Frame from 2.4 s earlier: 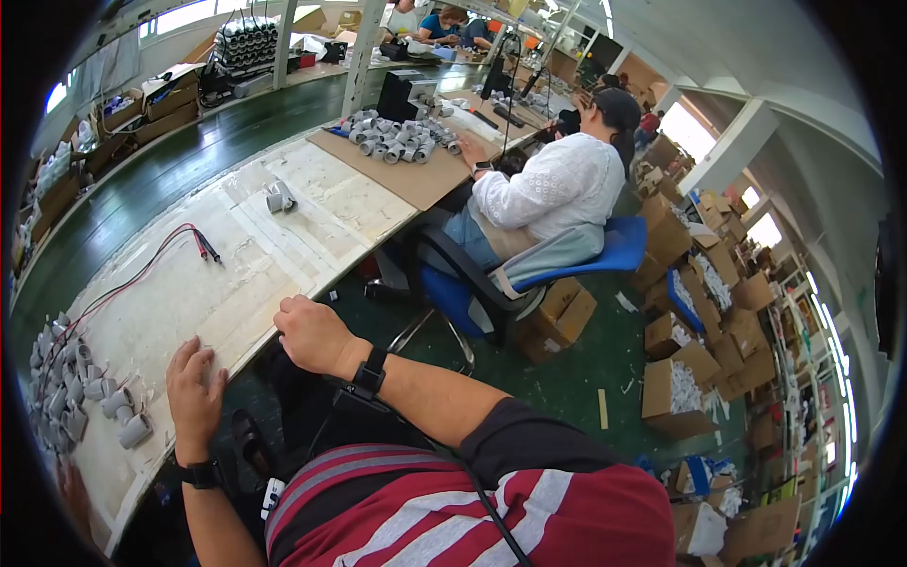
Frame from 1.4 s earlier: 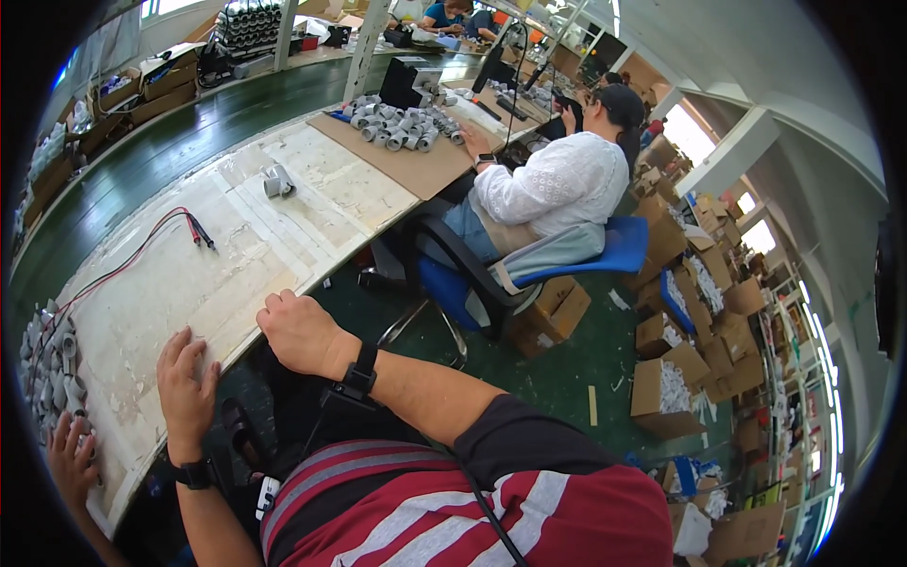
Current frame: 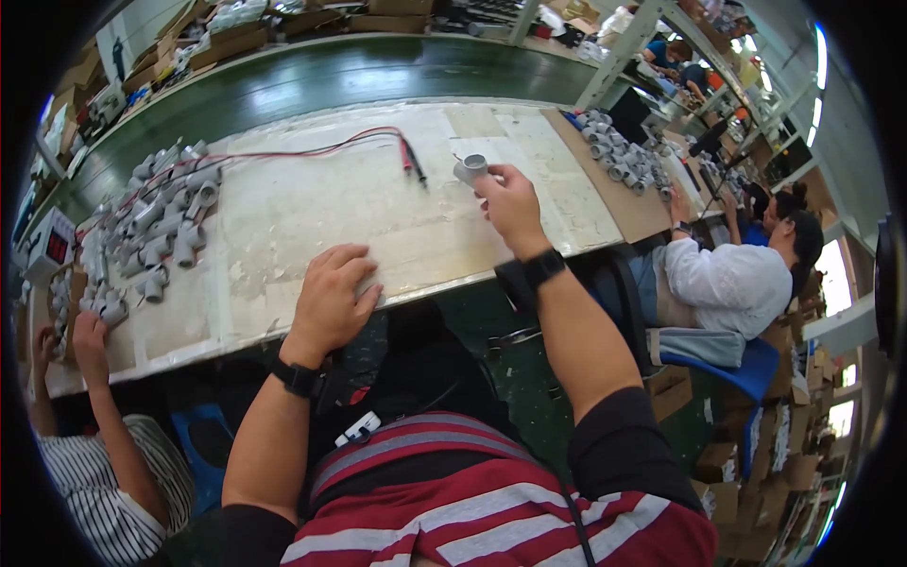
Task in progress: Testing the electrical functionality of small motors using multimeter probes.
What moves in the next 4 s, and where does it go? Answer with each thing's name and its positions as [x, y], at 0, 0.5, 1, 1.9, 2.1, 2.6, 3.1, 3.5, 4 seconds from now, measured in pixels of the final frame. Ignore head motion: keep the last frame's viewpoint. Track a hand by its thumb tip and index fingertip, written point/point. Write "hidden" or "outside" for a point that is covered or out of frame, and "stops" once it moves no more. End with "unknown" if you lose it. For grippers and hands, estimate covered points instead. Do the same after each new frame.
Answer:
grey T-shaped motor housing: [472, 170] [365, 267] [278, 242] [260, 240] [257, 242] [264, 237] [271, 237] [275, 236] [284, 235]
red and black test probes: [412, 159] [412, 159] [419, 157] [369, 170] [356, 174] [353, 169] [354, 174] [352, 177] [343, 200]
left hand: [373, 287]/[370, 270] [370, 280]/[368, 234] [302, 253]/[268, 222] [283, 245]/[250, 222] [283, 245]/[251, 222] [289, 244]/[258, 219] [298, 245]/[268, 220] [303, 244]/[272, 219] [310, 246]/[281, 219]
right hand: [480, 180]/[489, 169] [377, 255]/[377, 254] [414, 154]/[432, 155] unknown

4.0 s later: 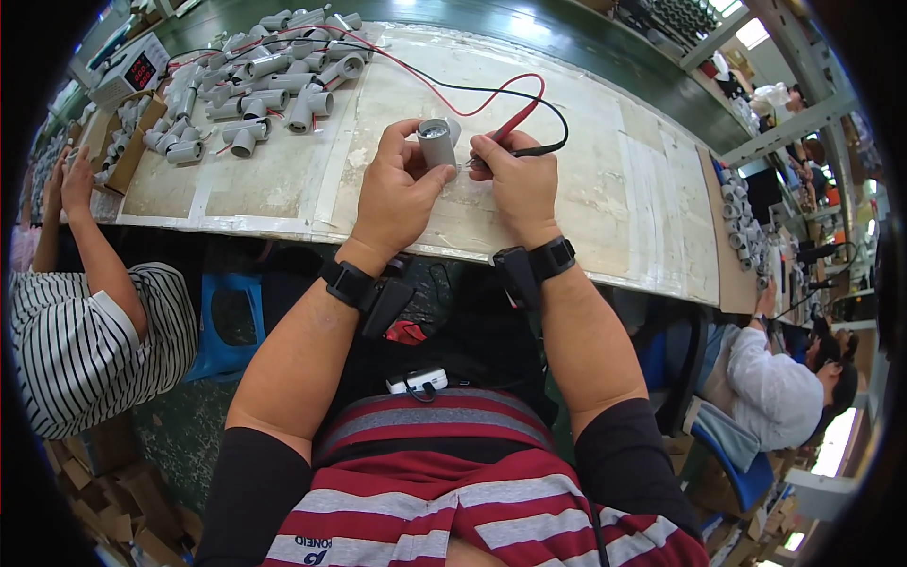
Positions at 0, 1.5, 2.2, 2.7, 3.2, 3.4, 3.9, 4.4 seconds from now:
grey T-shaped motor housing: [438, 145] [434, 144] [428, 141] [420, 139] [420, 144] [418, 142] [411, 142] [371, 136]
red and black test probes: [505, 137] hidden [480, 124] [480, 121] [483, 128] [481, 125] [476, 125] [535, 105]
left hand: [449, 168]/[427, 127] [445, 168]/[425, 132] [435, 165]/[418, 128] [430, 168]/[414, 124] [427, 163]/[412, 124] [423, 162]/[410, 123] [417, 158]/[404, 121] [391, 160]/[379, 127]

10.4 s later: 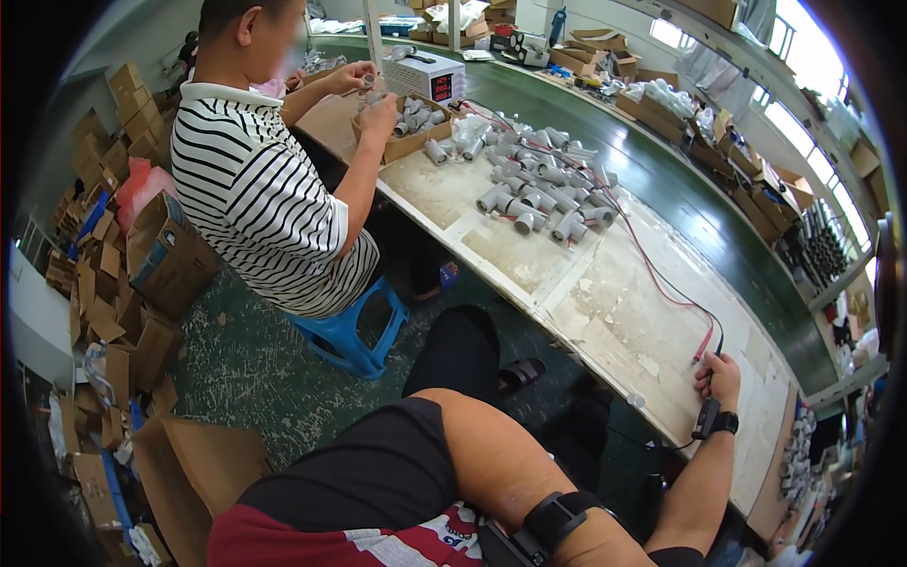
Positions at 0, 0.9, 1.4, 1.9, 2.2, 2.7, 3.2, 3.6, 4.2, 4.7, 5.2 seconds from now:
grey T-shaped motor housing: [567, 227] [567, 227] [567, 227] [567, 227] [567, 227] [567, 227] [567, 227] [567, 227] [569, 248] [603, 283] [619, 296]
grey T-shaped motor housing: [598, 215] [598, 215] [598, 215] [598, 215] [598, 215] [598, 215] [598, 215] [598, 215] [604, 231] [631, 258] [635, 268]
right hand: [710, 351]/[707, 359] [714, 350]/[712, 351] [717, 353]/[717, 351] [717, 367]/[719, 362] [720, 371]/[724, 366] [721, 369]/[725, 367] [746, 386]/[753, 379] [657, 307]/[660, 282] [555, 262]/[567, 239] [586, 303]/[599, 275] [616, 319]/[628, 285]

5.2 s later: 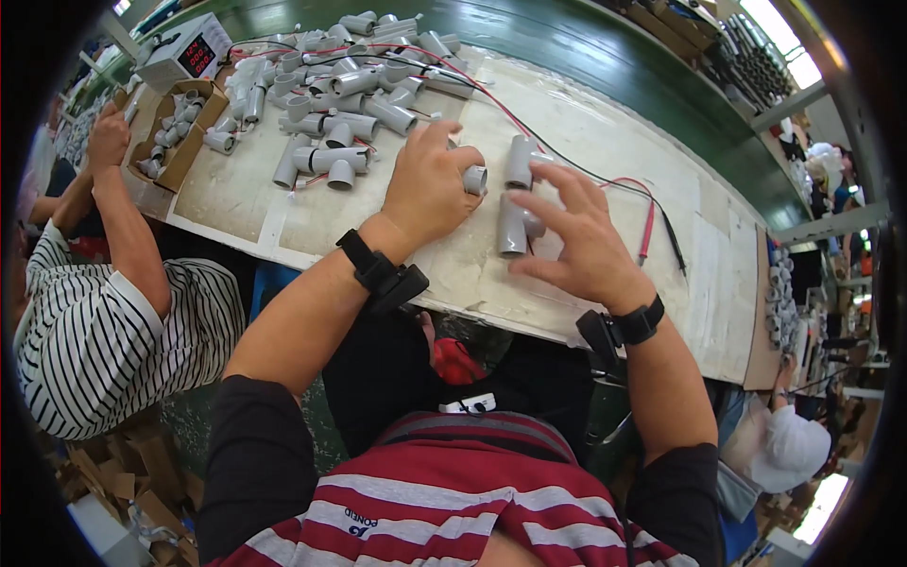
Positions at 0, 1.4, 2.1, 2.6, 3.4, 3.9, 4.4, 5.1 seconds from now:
grey T-shaped motor housing: [514, 227] [529, 241] [537, 275] [524, 289] [531, 284] [531, 285] [517, 296] [222, 193]
grey tapered end cap: hidden [610, 275] [600, 283] [587, 300] [584, 305] [578, 306] [545, 302] [249, 179]
left hand: [477, 186]/[480, 162] [531, 210]/[546, 226] [544, 235]/[549, 250] [534, 247]/[535, 260] [540, 262]/[541, 246] [542, 269]/[535, 249] [524, 276]/[524, 286] [229, 172]/[221, 171]
right hand: [521, 254]/[522, 202] [583, 280]/[594, 236] [578, 283]/[577, 250] [571, 292]/[576, 257] [569, 300]/[564, 274] [568, 294]/[554, 275] [547, 292]/[553, 284] [516, 226]/[522, 211]

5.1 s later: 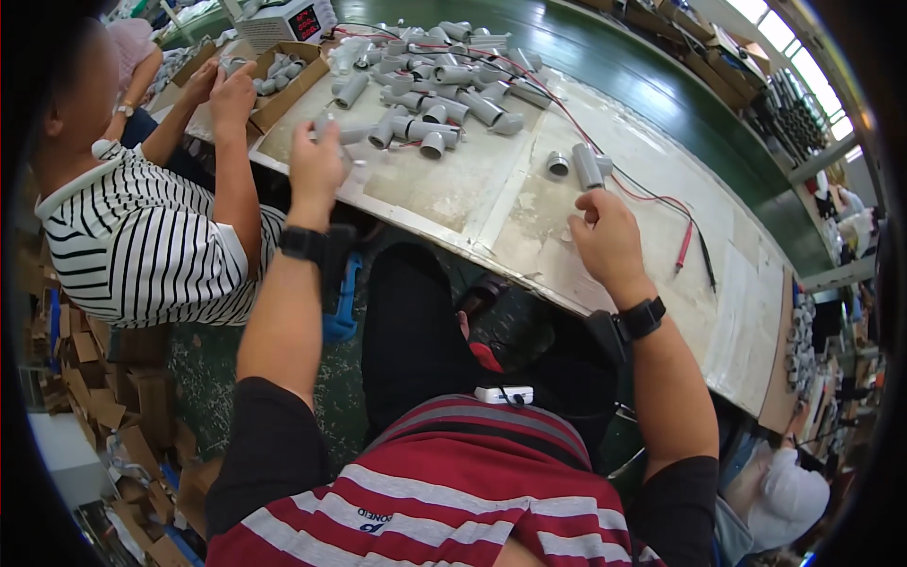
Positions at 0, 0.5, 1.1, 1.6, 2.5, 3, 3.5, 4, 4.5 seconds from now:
grey T-shaped motor housing: [432, 136] [432, 136] [446, 143] [500, 195] [527, 233] [528, 245] [528, 253] [537, 249] [550, 252]
grey tapered end cap: [557, 164] [557, 164] [559, 173] [553, 219] [584, 240] [580, 253] [578, 259] [570, 265] [579, 278]
left hand: [332, 123]/[321, 123] [371, 109]/[363, 91] [447, 163]/[447, 130] [506, 172]/[512, 173] [538, 206]/[556, 212] [538, 220]/[554, 220] [540, 226]/[551, 221] [547, 236]/[556, 225] [553, 250]/[563, 205]
right hand: [576, 220]/[582, 209] [537, 179]/[537, 166] [574, 183]/[557, 163] [540, 239]/[559, 218] [573, 259]/[581, 221] [562, 271]/[574, 240] [561, 267]/[565, 249] [568, 259]/[561, 256] [566, 295]/[555, 267]

